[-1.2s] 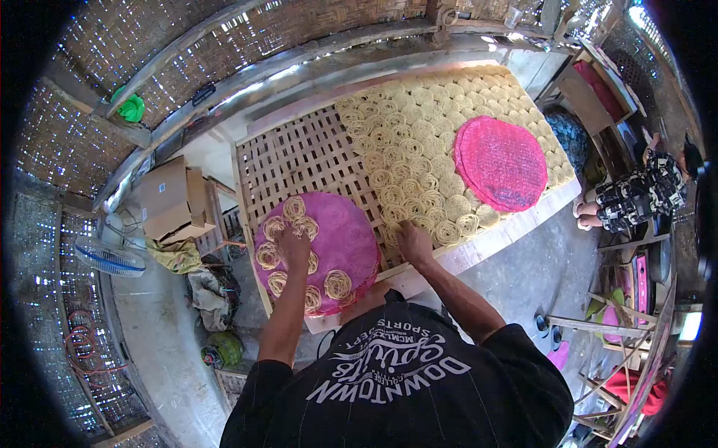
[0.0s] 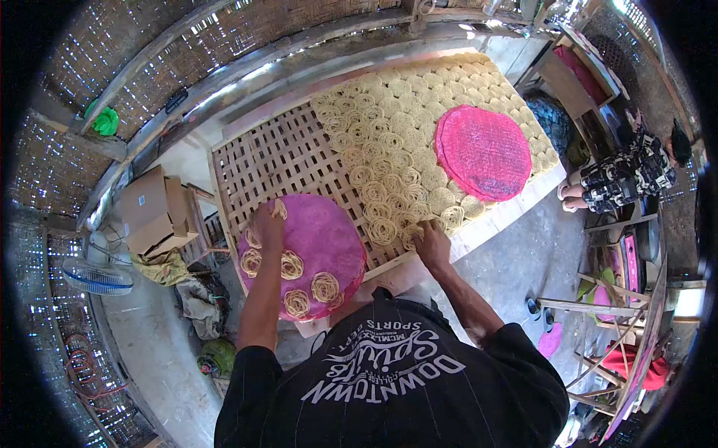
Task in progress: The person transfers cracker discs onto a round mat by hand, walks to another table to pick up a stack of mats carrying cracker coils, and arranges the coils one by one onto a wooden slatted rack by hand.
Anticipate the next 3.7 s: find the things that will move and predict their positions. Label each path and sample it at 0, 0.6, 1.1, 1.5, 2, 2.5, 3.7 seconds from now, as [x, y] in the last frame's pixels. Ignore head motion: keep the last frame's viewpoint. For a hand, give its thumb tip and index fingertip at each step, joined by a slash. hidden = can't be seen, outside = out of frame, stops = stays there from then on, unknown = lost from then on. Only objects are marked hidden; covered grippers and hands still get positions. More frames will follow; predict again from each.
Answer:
yellow cracker coil: [325, 288] [325, 288] [328, 293] [324, 292] [333, 158] [301, 109] [300, 106]
yellow cracker coil: [255, 236] [255, 236] [255, 236] [255, 236] [255, 236] [255, 236] [307, 122]
yellow cracker coil: [277, 211] [395, 238] [391, 246] stops
left hand: [277, 214]/[271, 209] [325, 279]/[322, 262] [327, 288]/[321, 277] [330, 293]/[322, 287] [258, 238]/[243, 236] [254, 238]/[242, 238] [293, 262]/[286, 257]
right hand: [416, 236]/[422, 225] [391, 240]/[395, 235] [392, 245]/[398, 227] [340, 270]/[349, 277] [336, 153]/[338, 149] [301, 101]/[302, 93] [314, 134]/[314, 125]

